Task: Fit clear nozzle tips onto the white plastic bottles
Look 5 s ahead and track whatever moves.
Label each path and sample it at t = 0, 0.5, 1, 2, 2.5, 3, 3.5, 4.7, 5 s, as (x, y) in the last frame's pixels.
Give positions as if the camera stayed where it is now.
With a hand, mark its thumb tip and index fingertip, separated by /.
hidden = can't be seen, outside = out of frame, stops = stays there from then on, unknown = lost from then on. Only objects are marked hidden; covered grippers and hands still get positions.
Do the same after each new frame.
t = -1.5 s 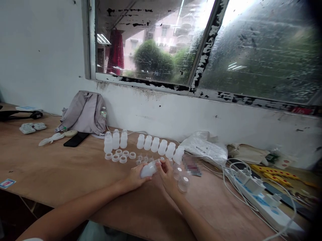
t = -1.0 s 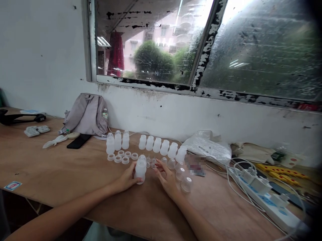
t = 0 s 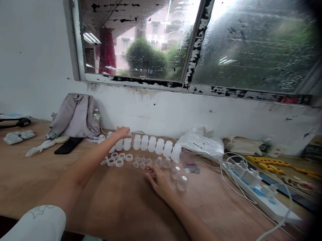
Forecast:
white plastic bottle: (137, 142) (137, 142) (137, 142) (137, 142) (137, 142) (137, 142) (137, 142) (139, 142) (145, 167)
white screw ring: (119, 163) (119, 163) (117, 161) (140, 171) (143, 167) (142, 168) (142, 169) (152, 163) (152, 160)
clear nozzle tip: (149, 166) (149, 166) (148, 165) (147, 165) (144, 165) (143, 166) (143, 168) (153, 163) (153, 159)
clear dome cap: (130, 141) (129, 137) (127, 134) stops
left hand: (131, 136)/(130, 132) (131, 138)/(131, 131) (123, 163)/(123, 162) (141, 167)/(141, 168) (140, 164)/(141, 164) (142, 171)/(142, 171) (142, 173)/(142, 173) (143, 143)/(144, 141) (147, 168)/(149, 167)
right hand: (149, 174)/(147, 167) (152, 172)/(150, 168) (148, 166)/(149, 165) (152, 170)/(146, 164) (147, 166)/(148, 166) (145, 170)/(145, 169) (146, 171)/(146, 168) (153, 165)/(149, 156) (156, 163)/(154, 152)

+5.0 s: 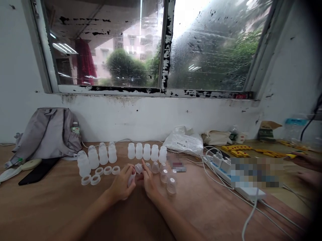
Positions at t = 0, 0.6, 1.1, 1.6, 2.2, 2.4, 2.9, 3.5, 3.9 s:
white plastic bottle: (131, 179) (130, 185) (130, 184) (131, 185) (130, 184) (129, 183) (129, 183) (129, 185) (130, 187)
white screw ring: (138, 169) (141, 167) (136, 172) (138, 174) (137, 174) (137, 175) (138, 168) (136, 173) (138, 176)
left hand: (133, 179)/(135, 177) (137, 188)/(133, 177) (137, 187)/(134, 176) (138, 189)/(136, 177) (136, 185)/(133, 175) (136, 188)/(132, 174) (136, 186)/(131, 176) (136, 188)/(132, 180) (137, 191)/(133, 182)
right hand: (143, 171)/(140, 159) (147, 165)/(148, 155) (140, 168)/(139, 162) (140, 165)/(145, 171) (140, 168)/(141, 165) (139, 171)/(138, 167) (138, 170)/(140, 160) (140, 167)/(139, 167) (139, 168)/(145, 172)

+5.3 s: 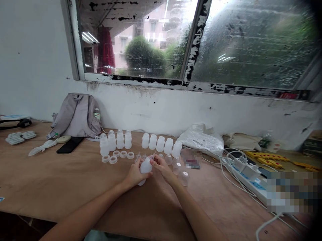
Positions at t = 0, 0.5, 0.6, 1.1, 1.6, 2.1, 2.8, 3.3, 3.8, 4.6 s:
white plastic bottle: (145, 169) (146, 167) (144, 167) (145, 167) (147, 167) (147, 166) (146, 166) (144, 167) (144, 167) (146, 163)
white screw ring: (149, 161) (150, 159) (148, 158) (149, 160) (151, 162) (151, 160) (150, 161) (147, 160) (148, 158) (147, 153)
clear dome cap: (184, 177) (184, 177) (184, 177) (183, 177) (161, 156) (154, 157) (152, 158) (149, 156) (150, 154) (147, 148)
left hand: (152, 174)/(146, 165) (152, 171)/(146, 163) (151, 170)/(145, 162) (151, 172)/(146, 163) (152, 175)/(147, 164) (152, 175)/(147, 163) (151, 173)/(145, 164) (150, 171)/(147, 163) (146, 163)/(147, 158) (149, 148)/(150, 146)
right hand: (151, 160)/(148, 158) (150, 161)/(147, 155) (149, 160)/(146, 155) (184, 174)/(182, 171) (165, 149)/(162, 146) (156, 153)/(153, 152) (151, 154)/(149, 154) (150, 153)/(147, 152) unknown

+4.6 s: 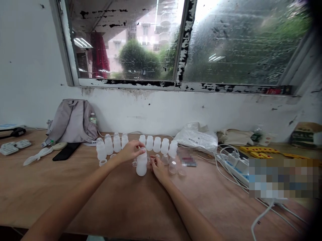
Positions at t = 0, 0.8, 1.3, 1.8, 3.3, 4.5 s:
white plastic bottle: (142, 165) (133, 143) stops
white screw ring: (142, 155) (135, 143) (132, 138) stops
white screw ring: (128, 158) (128, 158) (129, 158) (132, 157) (139, 173) (148, 165)
clear dome cap: (142, 150) (132, 135) stops
left hand: (145, 150)/(145, 147) (134, 133)/(134, 132) (132, 148)/(132, 146) (133, 159)/(133, 158) (143, 174)/(142, 170) (142, 174)/(145, 164)
right hand: (152, 158)/(149, 157) (151, 160)/(148, 159) (144, 168)/(142, 162) (145, 171)/(141, 164) (149, 170)/(142, 163) (148, 164)/(148, 162)

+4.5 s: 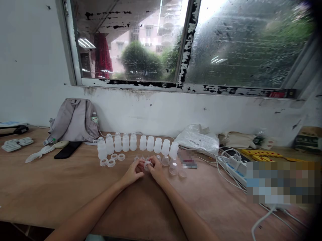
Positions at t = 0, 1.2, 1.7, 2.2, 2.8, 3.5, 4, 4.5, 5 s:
white plastic bottle: (143, 143) (142, 143) (142, 167) (144, 166) (143, 169) (142, 171) stops
left hand: (143, 175)/(146, 164) (146, 142)/(146, 141) (145, 165)/(146, 157) (150, 170)/(147, 162) (150, 173)/(149, 164) (150, 173)/(148, 167) stops

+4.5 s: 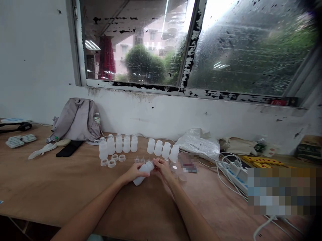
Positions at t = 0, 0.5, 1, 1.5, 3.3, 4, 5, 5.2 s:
white plastic bottle: (142, 173) (143, 174) (146, 172) (145, 169) (145, 166) (146, 169) (146, 167) (147, 164)
white screw ring: (150, 165) (150, 166) (150, 165) (148, 163) (149, 163) (151, 165) (150, 164) (151, 158)
clear nozzle tip: (152, 163) (152, 163) (151, 162) (151, 160) (153, 159) (153, 163) (153, 161) (153, 155)
clear dome cap: hidden hidden hidden hidden (160, 160) (154, 162) (152, 161) (153, 155)
left hand: (149, 175)/(149, 169) (150, 175)/(151, 170) (152, 176)/(150, 166) (151, 174)/(149, 163) (149, 173)/(147, 161) (150, 175)/(149, 165) (151, 172)/(147, 162) (150, 170)/(147, 159)
right hand: (154, 159)/(155, 164) (152, 161)/(151, 161) (150, 162)/(148, 160) (149, 163)/(148, 159) (163, 155)/(163, 156) (156, 158)/(154, 157) (155, 160)/(153, 152) (157, 159)/(157, 151)

